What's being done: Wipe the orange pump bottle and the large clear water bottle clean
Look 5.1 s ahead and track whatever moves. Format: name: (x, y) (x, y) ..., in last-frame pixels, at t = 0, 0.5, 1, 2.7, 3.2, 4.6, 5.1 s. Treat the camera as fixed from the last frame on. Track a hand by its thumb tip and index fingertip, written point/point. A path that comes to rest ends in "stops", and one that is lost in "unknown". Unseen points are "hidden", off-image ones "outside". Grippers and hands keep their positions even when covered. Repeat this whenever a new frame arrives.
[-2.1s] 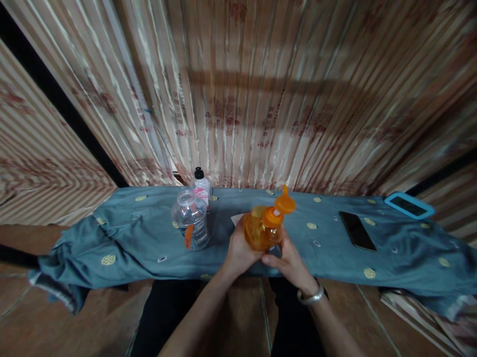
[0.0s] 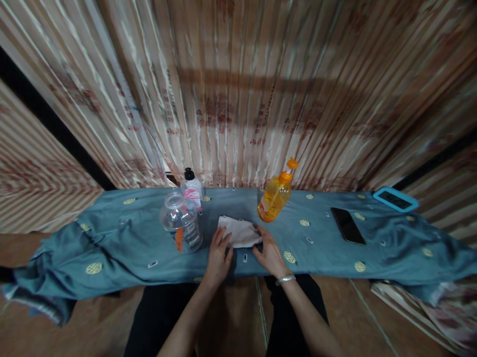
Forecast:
white tissue: (240, 232) (248, 242) stops
large clear water bottle: (183, 224) (183, 224) (183, 221) (195, 224) (194, 222) (191, 227) (191, 227)
small clear bottle with pink label: (192, 191) (192, 191) (192, 191) (192, 193) (231, 214) (234, 218) (236, 219)
black bottle cap: (189, 174) (189, 174) (189, 174) (189, 176) (236, 190) (237, 204) (237, 206)
left hand: (228, 248)/(232, 235) (212, 268)/(216, 259) (199, 235)/(175, 222) (207, 240)/(191, 224) (206, 242)/(187, 225) (248, 228)/(233, 209) (246, 229)/(232, 211)
right hand: (252, 244)/(253, 228) (261, 241)/(264, 231) (260, 240)/(263, 231) (185, 184)/(189, 176) (228, 203)/(234, 201) (227, 206)/(228, 205) (227, 209)/(236, 201)

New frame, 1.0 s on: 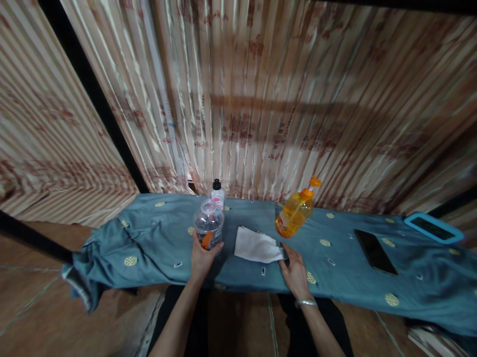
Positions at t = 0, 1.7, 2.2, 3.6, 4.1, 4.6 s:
large clear water bottle: (209, 225) (219, 229) (218, 227) (218, 231) stops
small clear bottle with pink label: (218, 198) (217, 200) (253, 223) (256, 228) stops
black bottle cap: (217, 184) (217, 184) (261, 200) (261, 214) stops
left hand: (220, 240)/(199, 226) (226, 246)/(213, 229) (226, 248)/(210, 230) (267, 239)/(254, 219) stops
right hand: (279, 254)/(281, 244) (211, 192)/(214, 185) (251, 212)/(255, 211) (250, 215)/(250, 215) (250, 218)/(258, 211) (255, 214)/(260, 209)

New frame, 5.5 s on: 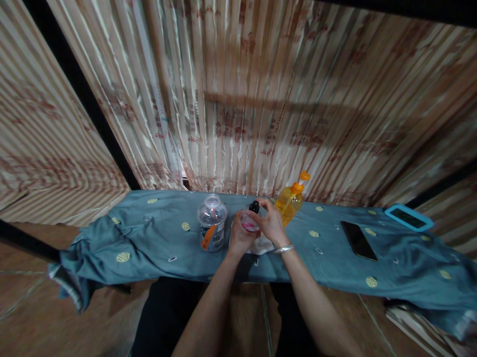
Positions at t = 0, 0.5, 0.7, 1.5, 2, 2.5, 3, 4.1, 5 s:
black bottle cap: (254, 206) (254, 206) (254, 207) (254, 206) (278, 208) (297, 246) (292, 250) stops
left hand: (258, 232)/(246, 213) (258, 231)/(245, 213) (259, 232)/(245, 213) (258, 231)/(246, 214) (259, 230)/(246, 213) (258, 230)/(245, 213) (259, 231)/(245, 213) (219, 262)/(205, 245) (221, 248)/(207, 224)
right hand: (247, 209)/(253, 205) (247, 208)/(253, 204) (246, 211)/(252, 202) (246, 208)/(253, 204) (273, 211)/(270, 207) (289, 244)/(292, 243) (290, 251)/(303, 242) (244, 231)/(255, 216) (241, 304)/(247, 283)

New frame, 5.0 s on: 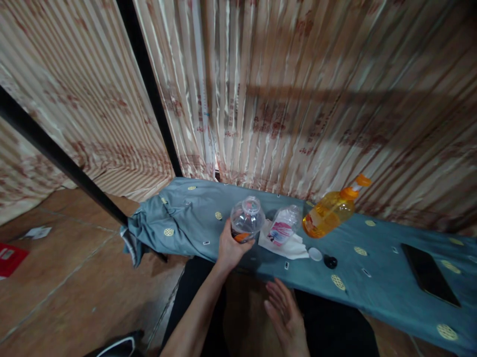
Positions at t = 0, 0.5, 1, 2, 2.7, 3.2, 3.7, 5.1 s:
large clear water bottle: (246, 221) (284, 284) (326, 311) (337, 283) (338, 287) (347, 297) (353, 303) (359, 304)
small clear bottle with pink label: (283, 227) (283, 227) (283, 227) (293, 225) (291, 227) (291, 226) (291, 228) (289, 225)
left hand: (253, 241)/(241, 216) (298, 331)/(285, 269) (304, 309)/(287, 250) (295, 232)/(294, 212) (299, 232)/(294, 213) (299, 231)/(294, 214) (299, 231)/(295, 215) (295, 227)/(293, 214)
right hand: (269, 300)/(275, 281) (310, 300)/(282, 293) (355, 342)/(313, 318) (362, 316)/(349, 297) (374, 315)/(344, 280) outside/(365, 326) outside/(378, 342) outside/(387, 335)

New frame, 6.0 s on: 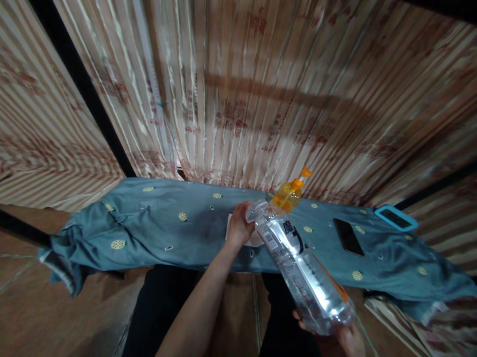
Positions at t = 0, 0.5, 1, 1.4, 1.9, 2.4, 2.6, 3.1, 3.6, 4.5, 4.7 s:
large clear water bottle: hidden hidden (306, 267) (304, 267) (305, 265) (304, 260) stops

